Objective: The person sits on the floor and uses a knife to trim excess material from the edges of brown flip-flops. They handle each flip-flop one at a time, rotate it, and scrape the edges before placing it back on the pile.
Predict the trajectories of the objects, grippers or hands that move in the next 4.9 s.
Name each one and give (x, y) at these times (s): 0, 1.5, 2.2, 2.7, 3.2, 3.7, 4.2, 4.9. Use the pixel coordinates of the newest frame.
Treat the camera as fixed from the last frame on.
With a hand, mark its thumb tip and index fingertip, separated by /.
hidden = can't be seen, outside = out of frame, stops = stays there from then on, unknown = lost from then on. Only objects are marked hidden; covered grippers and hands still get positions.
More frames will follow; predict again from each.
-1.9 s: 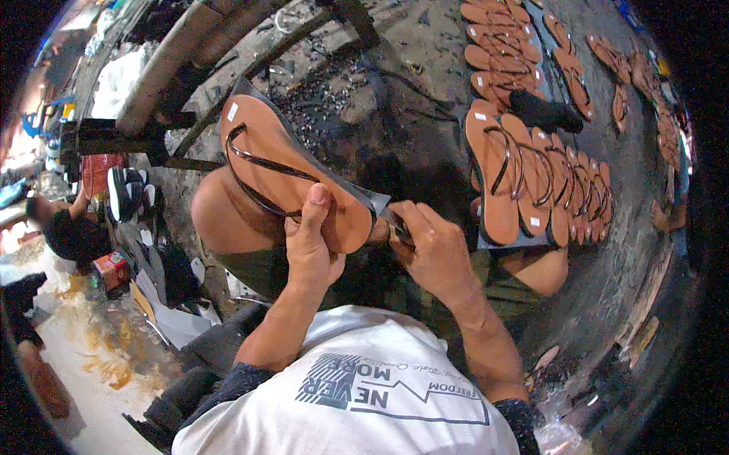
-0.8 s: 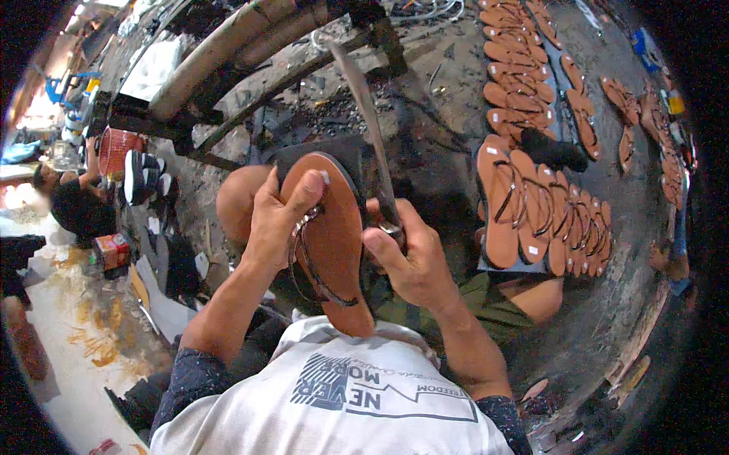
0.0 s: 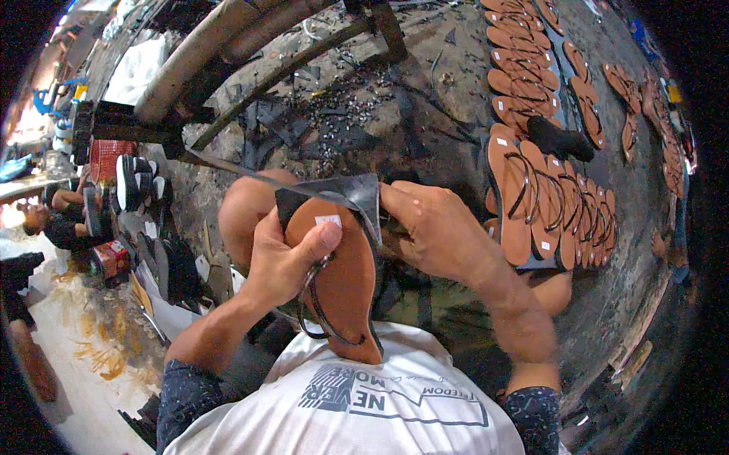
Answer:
long curved knife with wooden handle: (313, 193) (402, 195) (632, 209) (501, 282) (487, 195) (463, 119) (399, 164) (338, 185)
brown flip-flop: (339, 273) (346, 204) (628, 117) hidden hidden hidden hidden hidden
brown flip-flop: (511, 193) (511, 193) (508, 198) (500, 202) (486, 199) (440, 203) (341, 250) (349, 278)
dark rubber sheet with attached flip-flops: (558, 208) (558, 208) (562, 220) (564, 228) (561, 222) (559, 207) stops
left hand: (334, 227)/(325, 206) (348, 215)/(364, 195) (517, 215)/(501, 203) (505, 197)/(501, 211) (490, 201)/(484, 202) (426, 223)/(417, 212) (309, 175)/(321, 175) (342, 245)/(349, 230)
right hand: (371, 228)/(376, 203) (431, 247)/(438, 217) (633, 190)/(615, 173) (489, 312)/(491, 307) (466, 235)/(474, 225) (467, 154)/(449, 161) (388, 256)/(402, 223) (340, 220)/(333, 183)

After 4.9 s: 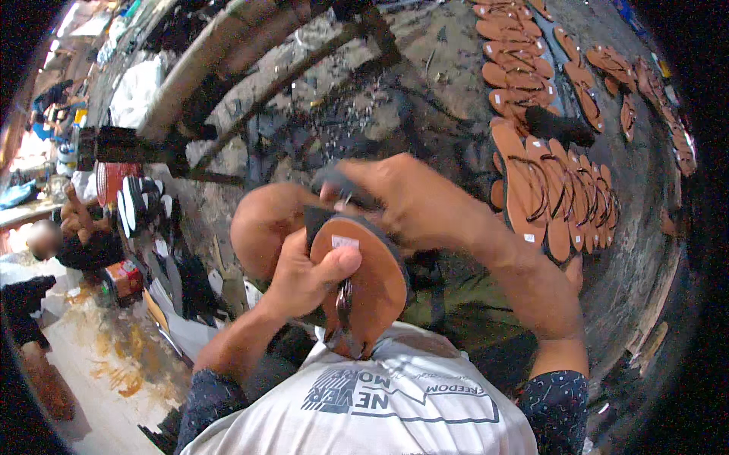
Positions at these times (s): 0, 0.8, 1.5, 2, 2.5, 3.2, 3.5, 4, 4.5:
long curved knife with wooden handle: (342, 193) (411, 225) (326, 208) (329, 77) (375, 224) (305, 235) (370, 204) (386, 201) (398, 198)
brown flip-flop: (359, 284) (339, 211) (320, 233) (338, 224) (337, 288) (341, 288) (368, 283) (348, 223) (365, 204)
left hand: (350, 252)/(356, 236) (336, 228)/(340, 207) (321, 260)/(339, 246) (349, 263)/(353, 234) (318, 206)/(336, 213) (365, 269)/(367, 252) (382, 282)/(390, 247) (345, 205)/(360, 156) (353, 207)/(370, 191)
right hand: (346, 227)/(336, 191) (430, 262)/(436, 242) (385, 240)/(369, 218) (329, 141)/(338, 144) (400, 257)/(403, 234) (403, 244)/(380, 217) (425, 232)/(362, 204) (422, 224)/(455, 146) (442, 258)/(443, 221)

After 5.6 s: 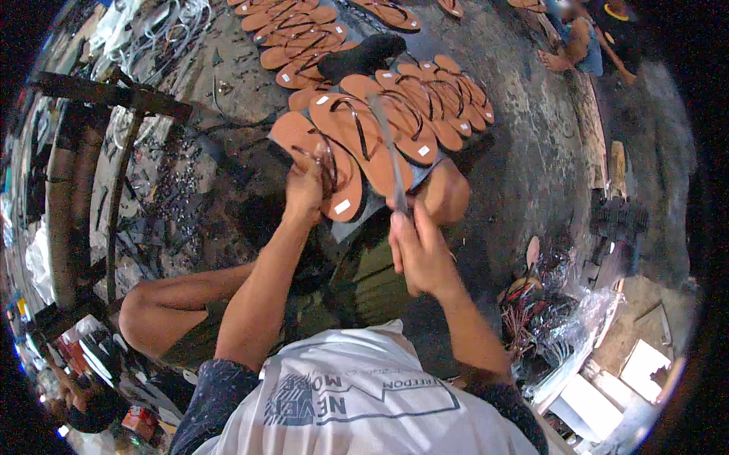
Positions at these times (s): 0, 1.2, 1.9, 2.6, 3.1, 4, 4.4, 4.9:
long curved knife with wooden handle: (394, 165) hidden (196, 157) (182, 277) (259, 90) (221, 266) (223, 284) (124, 175)
brown flip-flop: (321, 165) (276, 173) (184, 264) (166, 365) (159, 310) (156, 293) (159, 299) (194, 287)
dark rubber sheet with attached flip-flops: (399, 129) (362, 141) (376, 134) stops
left hand: (315, 143)/(328, 158) (271, 172)/(276, 176) (185, 268)/(210, 246) (181, 315)/(198, 299) (209, 272)/(208, 232) (188, 285)/(199, 264) (207, 300)/(212, 283) (253, 304)/(241, 281)
right hand: (394, 219)/(392, 210) (318, 206)/(319, 191) (196, 222)/(205, 207) (195, 290)/(180, 274) (236, 152)/(241, 153) (269, 271)/(255, 257) (271, 287)/(247, 272) (141, 205)/(141, 191)

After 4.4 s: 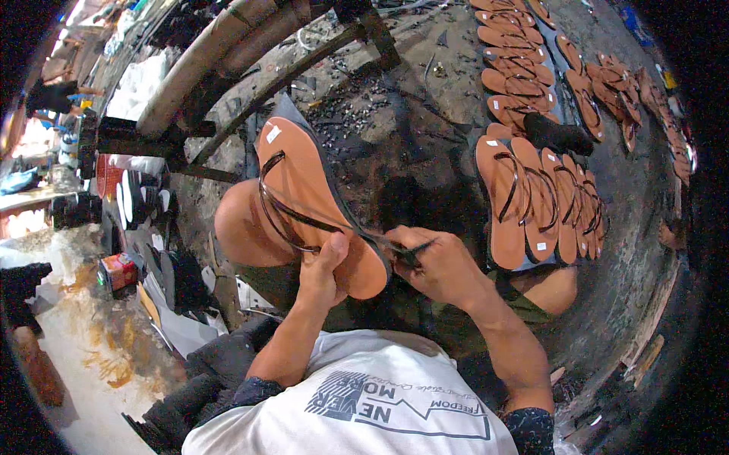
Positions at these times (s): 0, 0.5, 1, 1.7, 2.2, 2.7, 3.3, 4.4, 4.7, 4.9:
long curved knife with wooden handle: (359, 233) (325, 68) (391, 148) (314, 203) (326, 211) (464, 195) (438, 244) (595, 216) (527, 257) (502, 284)
brown flip-flop: (317, 207) (363, 221) (347, 248) (332, 281) (348, 286) (346, 105) (339, 202) hidden hidden hidden
brown flip-flop: (503, 201) (503, 201) (503, 201) (503, 201) (503, 201) (503, 201) (503, 201) (493, 196) (482, 197) (498, 204)
dark rubber sheet with attached flip-flops: (544, 205) (544, 205) (544, 205) (544, 205) (544, 205) (544, 205) (544, 205) (559, 215) (549, 212) (557, 218)
left hand: (336, 236)/(343, 223) (380, 270)/(374, 241) (333, 180)/(322, 164) (320, 227)/(314, 205) (359, 246)/(348, 218) (333, 185)/(334, 144) (341, 211)/(353, 195) (505, 217)/(494, 212) (487, 200)/(480, 209) (503, 199)/(500, 213)
right hand: (400, 266)/(393, 239) (325, 106)/(330, 95) (377, 239)/(388, 215) (362, 232)/(363, 207) (405, 235)/(376, 215) (439, 206)/(458, 172) (430, 254)/(439, 230) (576, 226)/(575, 212) (508, 303)/(503, 295) (492, 313)/(497, 308)

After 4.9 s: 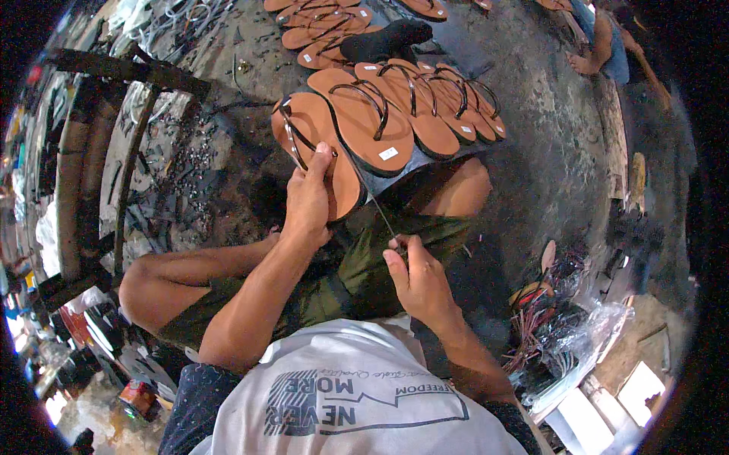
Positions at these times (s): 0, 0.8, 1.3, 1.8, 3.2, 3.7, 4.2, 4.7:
long curved knife with wooden handle: (384, 218) (309, 131) (279, 99) (200, 176) (225, 130) (250, 231) (188, 254) (146, 182)
brown flip-flop: (317, 154) (292, 151) (251, 185) (161, 306) (114, 261) (172, 261) (166, 269) (189, 270)
dark rubber sheet with attached flip-flops: (393, 119) (377, 125) (411, 106) stops
left hand: (325, 144)/(340, 155) (303, 152)/(312, 156) (270, 216)/(271, 209) (140, 256)/(160, 240) (173, 250)/(202, 213) (198, 273)/(205, 255) (193, 294)/(207, 268) (232, 298)/(236, 269)
right hand: (388, 254)/(399, 243) (341, 165)/(353, 162) (290, 123)/(294, 132) (225, 256)/(230, 225) (202, 208)/(220, 181) (275, 246)/(265, 226) (241, 261)/(217, 244) (146, 194)/(147, 182)

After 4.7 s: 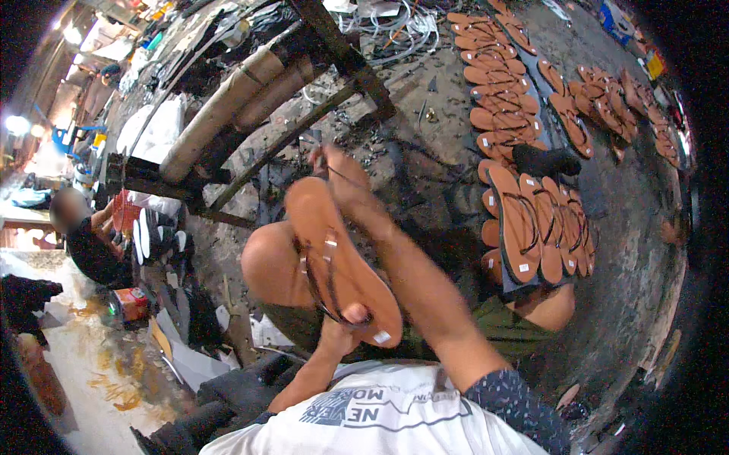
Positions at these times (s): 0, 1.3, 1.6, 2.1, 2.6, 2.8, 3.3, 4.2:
long curved knife with wooden handle: (319, 159) (354, 187) (484, 182) (407, 241) (443, 203) (597, 192) (540, 285) hidden
brown flip-flop: (342, 264) (340, 314) (336, 249) (346, 235) (392, 203) (600, 135) hidden hidden
brown flip-flop: (515, 223) (515, 223) (515, 223) (515, 223) (515, 223) (515, 223) (500, 229) (471, 222)
left hand: (354, 307)/(357, 283) (352, 283)/(361, 270) (398, 279)/(399, 250) (362, 232)/(370, 218) (388, 215)/(406, 218) (464, 223)/(460, 222) (479, 198)/(488, 220) (461, 214)/(449, 218)
right hand: (314, 169)/(319, 160) (367, 246)/(369, 236) (447, 219)/(443, 216) (433, 272)/(434, 255) (428, 238)/(418, 232) (595, 178)/(576, 176) (519, 315)/(521, 303) (470, 280)/(473, 268)

